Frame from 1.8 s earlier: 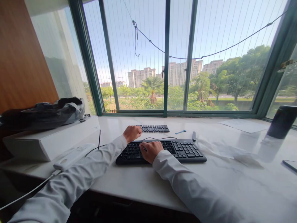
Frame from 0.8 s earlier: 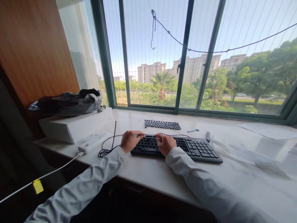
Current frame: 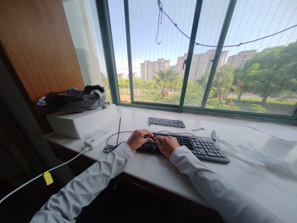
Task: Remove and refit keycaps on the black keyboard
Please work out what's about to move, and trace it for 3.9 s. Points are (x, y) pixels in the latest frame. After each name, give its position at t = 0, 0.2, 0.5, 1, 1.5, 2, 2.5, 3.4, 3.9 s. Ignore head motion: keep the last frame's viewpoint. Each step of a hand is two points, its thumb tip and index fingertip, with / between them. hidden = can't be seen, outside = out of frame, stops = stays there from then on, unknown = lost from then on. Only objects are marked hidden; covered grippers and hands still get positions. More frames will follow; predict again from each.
left hand: (154, 141)/(154, 138) (152, 143)/(151, 138) (144, 146)/(144, 142) (145, 148)/(144, 143) (145, 147)/(145, 145) (145, 149)/(144, 145) (145, 149)/(143, 146) (143, 146)/(143, 145) (143, 146)/(143, 145)
right hand: (156, 141)/(155, 139) (155, 142)/(154, 139) (153, 143)/(149, 141) (149, 148)/(145, 145) stops

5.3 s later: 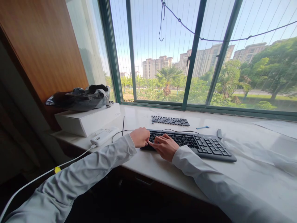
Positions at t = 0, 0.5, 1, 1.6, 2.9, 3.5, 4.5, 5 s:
left hand: (146, 144)/(147, 143) (146, 145)/(148, 144) (147, 139)/(147, 137) (153, 123)/(154, 123) (143, 144)/(144, 144) stops
right hand: (155, 146)/(147, 144) (155, 147)/(148, 144) (153, 146)/(149, 143) (154, 145)/(151, 143) (156, 142)/(154, 140) (156, 143)/(154, 141) (150, 149)/(144, 145) (149, 149)/(144, 145)

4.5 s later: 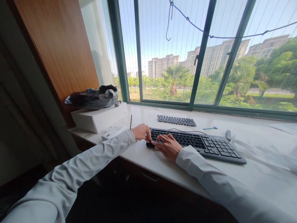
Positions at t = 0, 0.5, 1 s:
small black keycap: (150, 142) (150, 142) (149, 136)

